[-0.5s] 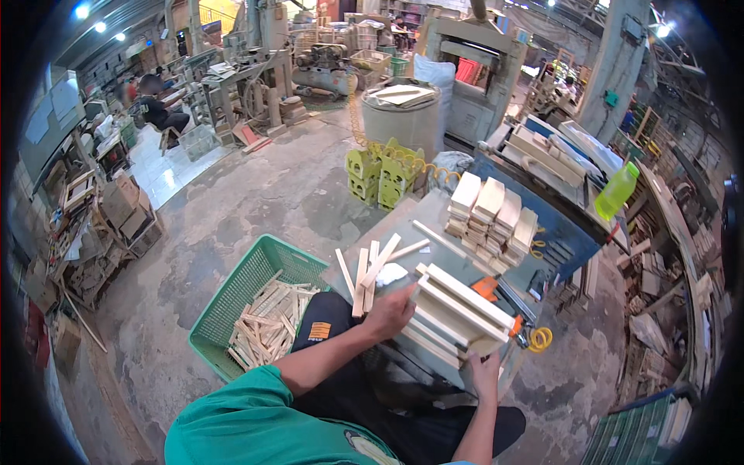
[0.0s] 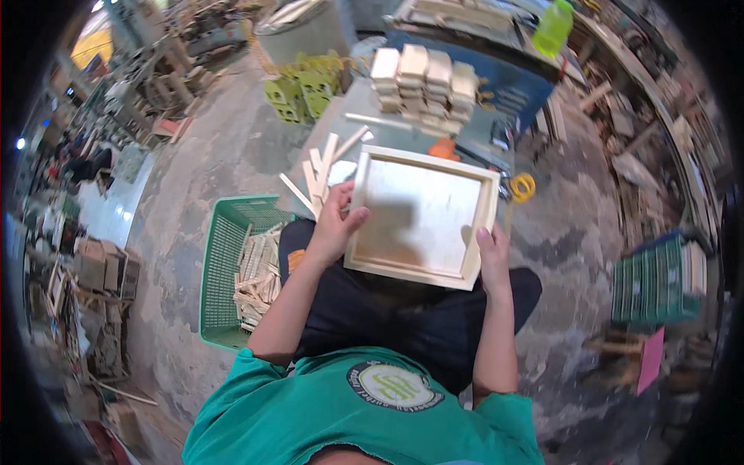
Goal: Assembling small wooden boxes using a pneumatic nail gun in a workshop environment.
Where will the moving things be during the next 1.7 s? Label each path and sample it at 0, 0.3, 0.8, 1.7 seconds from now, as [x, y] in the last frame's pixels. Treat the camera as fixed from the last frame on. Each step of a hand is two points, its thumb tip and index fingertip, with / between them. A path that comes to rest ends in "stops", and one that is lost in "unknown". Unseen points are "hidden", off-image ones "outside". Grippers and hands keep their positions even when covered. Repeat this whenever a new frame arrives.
shallow wooden box: [421, 217] [426, 235] [440, 230] [487, 235]
left hand: [369, 208]/[361, 185] [369, 216]/[366, 196] [393, 204]/[394, 180] [453, 204]/[458, 177]
right hand: [479, 226]/[472, 218] [474, 262]/[474, 236] [440, 293]/[435, 268] [466, 300]/[466, 277]

